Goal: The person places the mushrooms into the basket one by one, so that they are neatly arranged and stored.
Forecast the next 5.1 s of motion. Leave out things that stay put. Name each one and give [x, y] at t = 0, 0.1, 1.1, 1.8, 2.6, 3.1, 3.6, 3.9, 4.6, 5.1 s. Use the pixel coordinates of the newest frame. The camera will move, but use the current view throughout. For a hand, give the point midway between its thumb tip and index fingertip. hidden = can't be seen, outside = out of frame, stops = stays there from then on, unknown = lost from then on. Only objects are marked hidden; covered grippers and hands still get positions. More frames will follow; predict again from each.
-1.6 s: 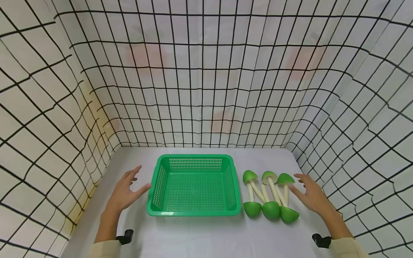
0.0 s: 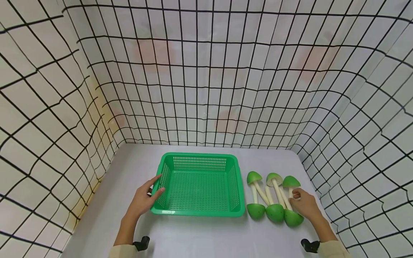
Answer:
green-capped toy mushroom: [291, 190] [292, 191] [295, 189] [285, 178] [262, 168] [246, 168] [233, 168] [227, 170] [211, 173] [201, 176]
right hand: [293, 195] [295, 195] [297, 194] [288, 182] [265, 173] [250, 173] [237, 173] [230, 174] [215, 178] [204, 181]

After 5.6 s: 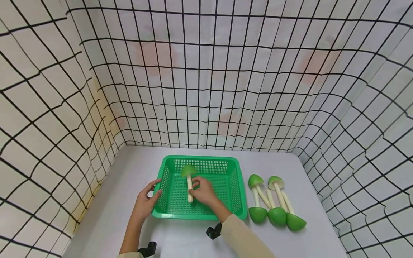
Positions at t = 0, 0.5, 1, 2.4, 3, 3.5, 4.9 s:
green-capped toy mushroom: [189, 181] [183, 183] [176, 186] stops
right hand: [192, 186] [185, 187] [179, 191] [198, 189] [212, 183] [225, 181] [271, 180]

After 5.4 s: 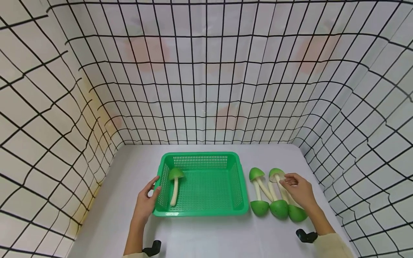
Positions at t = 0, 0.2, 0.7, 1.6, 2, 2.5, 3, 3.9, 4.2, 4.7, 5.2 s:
green-capped toy mushroom: [292, 204] [292, 204] [294, 204] [296, 201] [291, 194] [274, 185] [258, 182] [226, 183] [217, 184] [205, 187] [197, 189]
right hand: [285, 178] [288, 182] [290, 189] [293, 186] [289, 177] [276, 168] [260, 166] [228, 168] [220, 171] [208, 176] [200, 177]

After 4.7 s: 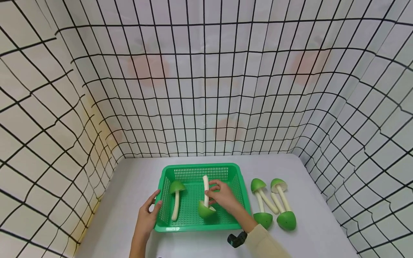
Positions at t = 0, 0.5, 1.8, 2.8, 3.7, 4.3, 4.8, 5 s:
green-capped toy mushroom: [206, 200] [198, 202] [187, 208] stops
right hand: [209, 188] [201, 189] [192, 197] [206, 193] [250, 181] [275, 186] [287, 194] [286, 197]

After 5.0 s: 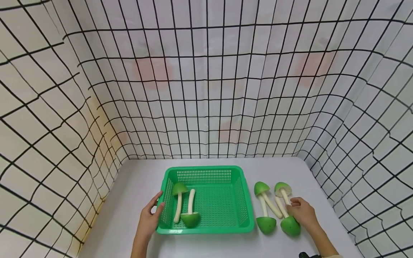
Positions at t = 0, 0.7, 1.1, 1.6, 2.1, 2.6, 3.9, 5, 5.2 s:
green-capped toy mushroom: [286, 200] [286, 198] [288, 193] [282, 185] [274, 183] [265, 182] [234, 184] [214, 191] [210, 192]
right hand: [291, 201] [291, 202] [291, 197] [283, 190] [275, 187] [266, 186] [237, 190] [216, 196] [213, 197]

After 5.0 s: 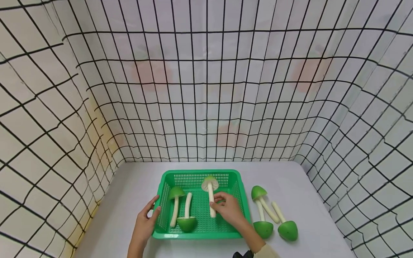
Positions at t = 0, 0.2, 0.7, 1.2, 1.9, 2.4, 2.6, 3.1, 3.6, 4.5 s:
green-capped toy mushroom: [211, 195] [207, 196] [202, 199] [199, 202] [195, 208] stops
right hand: [214, 200] [210, 201] [206, 204] [202, 207] [200, 212] [200, 211] [201, 210] [210, 205] [218, 202] [251, 192]

